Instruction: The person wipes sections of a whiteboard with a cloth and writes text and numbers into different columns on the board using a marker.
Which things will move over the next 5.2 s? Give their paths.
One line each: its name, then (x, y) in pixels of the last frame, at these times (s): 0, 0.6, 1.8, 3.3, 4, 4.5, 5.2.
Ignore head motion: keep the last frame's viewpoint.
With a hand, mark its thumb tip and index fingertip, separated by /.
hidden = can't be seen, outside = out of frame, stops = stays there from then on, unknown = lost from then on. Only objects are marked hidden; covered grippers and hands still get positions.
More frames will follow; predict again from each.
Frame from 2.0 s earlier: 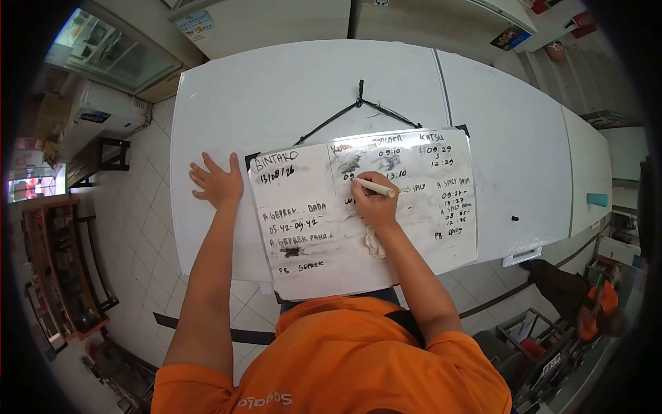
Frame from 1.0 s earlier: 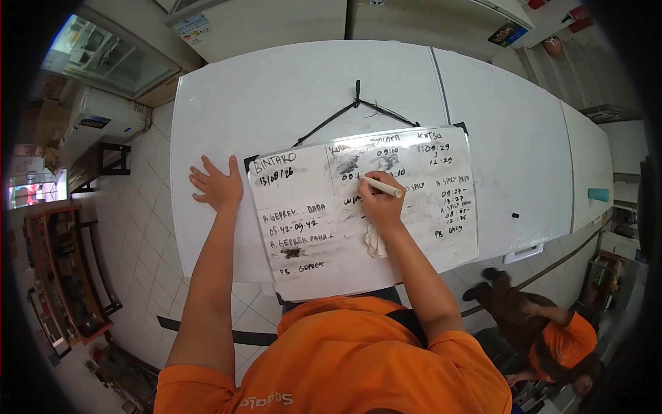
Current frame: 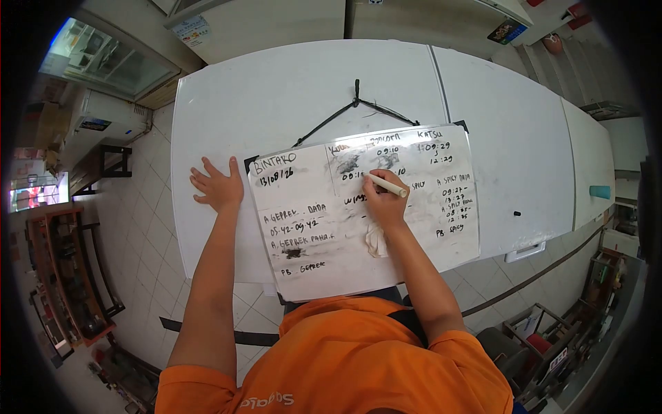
white marker pen: (386, 184) (384, 185) (376, 194) (374, 258) (346, 201) (385, 218) (369, 195)
crumpled white wiping cloth: (375, 242) (375, 242) (375, 242) (363, 244) (351, 247) (342, 249) (342, 249)
right hand: (366, 178)/(371, 175) (366, 179)/(370, 177) (358, 186)/(363, 183) (369, 246)/(363, 240) (347, 184)/(342, 179) (355, 213)/(351, 203) (350, 185)/(352, 179)

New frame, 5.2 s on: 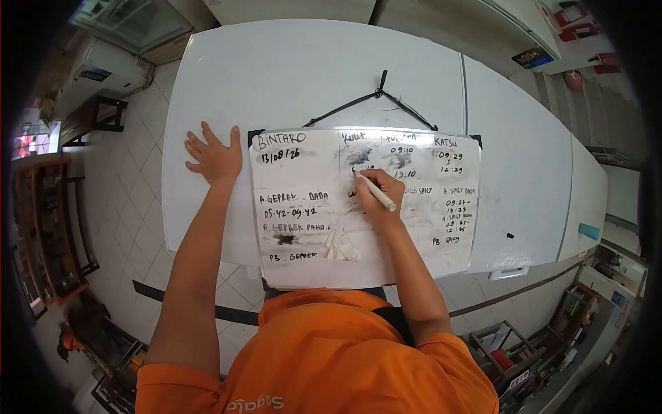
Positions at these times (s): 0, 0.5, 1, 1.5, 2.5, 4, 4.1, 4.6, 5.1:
white marker pen: (376, 193) (381, 194) (388, 202) (385, 196) (391, 197) (378, 209) stops
right hand: (358, 179)/(361, 172) (365, 178)/(368, 172) (371, 187)/(374, 181) (370, 180)/(374, 174) (377, 179)/(381, 173) (362, 195)/(367, 191) stops

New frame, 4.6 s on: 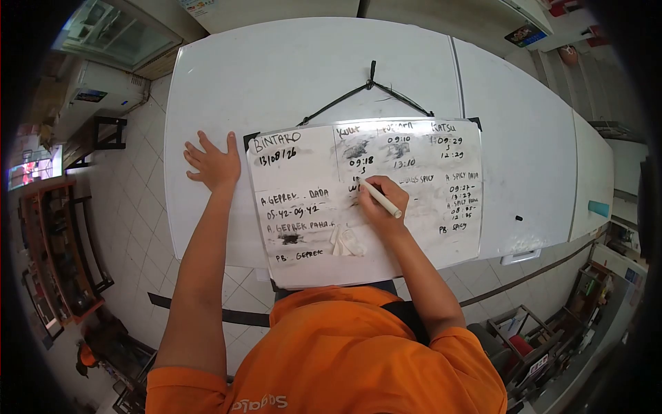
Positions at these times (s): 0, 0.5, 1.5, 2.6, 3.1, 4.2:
white marker pen: (381, 199) (380, 199) (389, 200) (346, 258) (275, 233) (326, 257)
right hand: (363, 186)/(367, 183) (362, 187)/(368, 183) (375, 186)/(378, 183) (339, 240)/(340, 234) (281, 223)/(280, 221) (330, 243)/(330, 248)

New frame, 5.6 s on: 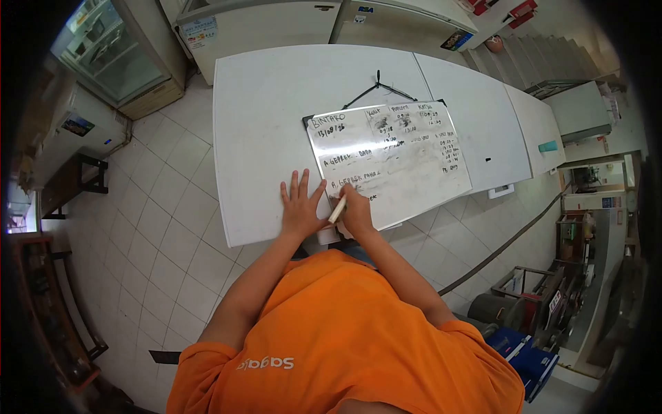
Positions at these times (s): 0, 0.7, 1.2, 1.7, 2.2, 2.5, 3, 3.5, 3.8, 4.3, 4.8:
white marker pen: (338, 209) (367, 217) (357, 223) (356, 230) (400, 192) (368, 178) (354, 175) (354, 175) (362, 175) (390, 159) (389, 170)
crumpled white wiping cloth: hidden (332, 209) (317, 217) (312, 202) (222, 160) (225, 156) stops
left hand: (336, 219)/(324, 182) (333, 217)/(335, 206) (324, 221)/(324, 210) (312, 199)/(314, 197) (244, 154)/(213, 165) (248, 151)/(216, 153) stops
right hand: (344, 195)/(346, 194) (343, 209)/(361, 204) (335, 219)/(352, 210) (348, 215)/(358, 212) (386, 181)/(385, 181) (352, 176)/(356, 175) (339, 170)/(341, 168) (340, 169)/(343, 167) (348, 169)/(350, 167) (400, 155)/(396, 157) (373, 167)/(373, 165)

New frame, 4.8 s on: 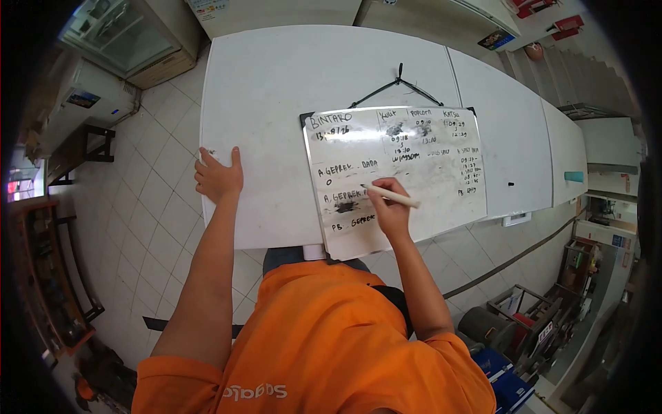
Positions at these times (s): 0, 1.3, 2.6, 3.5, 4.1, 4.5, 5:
white marker pen: (392, 196) (360, 191) (366, 193) (369, 210) (331, 198) (328, 199) (364, 197)
crumpled white wiping cloth: (209, 153) (208, 154) (208, 153) (361, 196) (308, 181) (276, 172) (241, 164)
left hand: (235, 151)/(200, 150) (235, 150)/(200, 150) (235, 150)/(201, 150) (320, 223)/(322, 200) (318, 235)/(311, 207) (316, 233)/(309, 205) (242, 165)/(234, 158)
right hand: (372, 189)/(374, 186) (342, 185)/(344, 183) (350, 183)/(352, 178) (352, 193)/(363, 185) (337, 187)/(335, 180) (327, 188)/(332, 186) (345, 184)/(344, 182)

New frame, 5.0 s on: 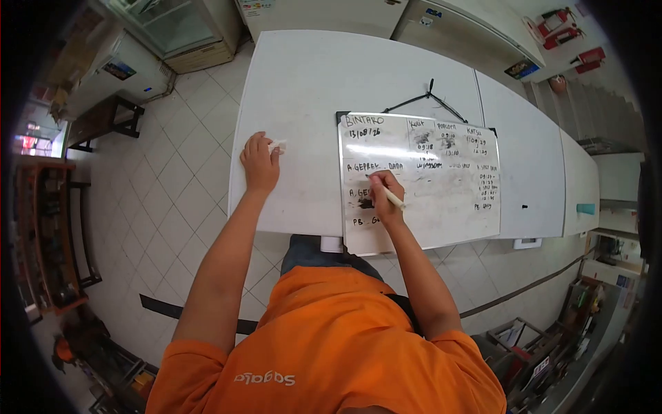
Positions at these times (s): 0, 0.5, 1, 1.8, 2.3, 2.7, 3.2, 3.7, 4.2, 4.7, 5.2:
white marker pen: (389, 194) (376, 196) (381, 195) (387, 195) (396, 196) (411, 195) (407, 188) (409, 191) (416, 192) (420, 193) (377, 222)
right hand: (373, 179)/(372, 178) (361, 183)/(364, 180) (368, 181)/(370, 179) (376, 181)/(379, 179) (385, 182)/(387, 180) (400, 181)/(402, 178) (393, 180)/(396, 178) (396, 181)/(399, 181) (404, 182)/(406, 182) (407, 184)/(408, 185) (364, 216)/(367, 212)

